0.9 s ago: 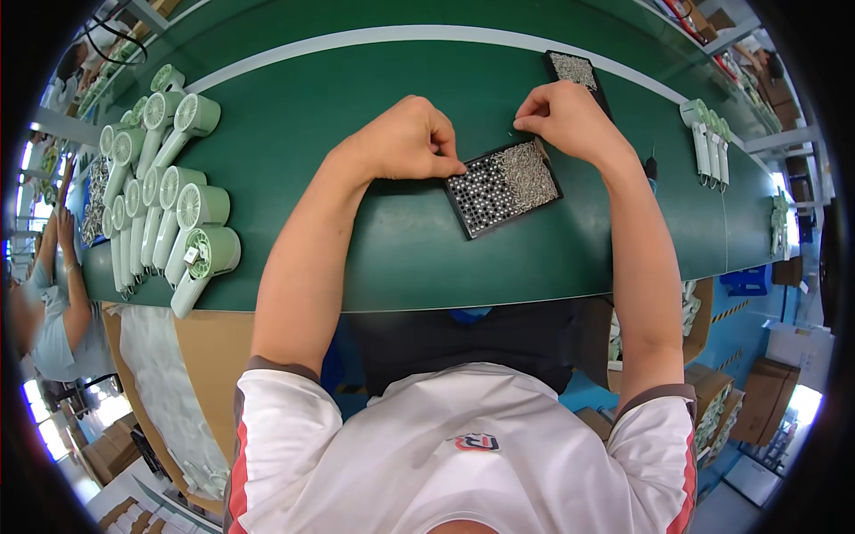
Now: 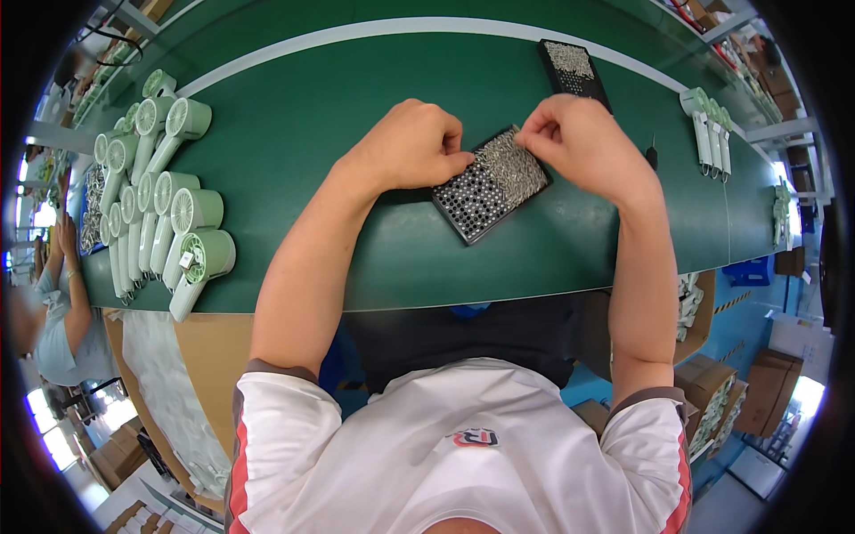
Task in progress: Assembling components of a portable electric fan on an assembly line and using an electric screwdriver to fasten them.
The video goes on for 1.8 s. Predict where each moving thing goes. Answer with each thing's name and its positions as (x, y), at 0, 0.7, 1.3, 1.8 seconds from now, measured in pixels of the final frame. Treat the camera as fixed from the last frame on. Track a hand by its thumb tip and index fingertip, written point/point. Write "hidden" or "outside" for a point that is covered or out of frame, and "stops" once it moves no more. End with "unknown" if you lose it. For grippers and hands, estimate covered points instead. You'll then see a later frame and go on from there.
black tray of screws: (490, 184) (506, 138) stops
mint green handheld fan with open head: (199, 266) (199, 266) (206, 256) (222, 253)
blue electric screwdriver: (652, 160) (652, 160) (652, 160) (653, 218)
left hand: (466, 155)/(446, 153) (482, 128)/(451, 155) (194, 294)/(181, 261) (221, 290)/(205, 266)
right hand: (526, 136)/(540, 133) (665, 157)/(654, 137) (657, 193)/(631, 164) (663, 198)/(655, 173)

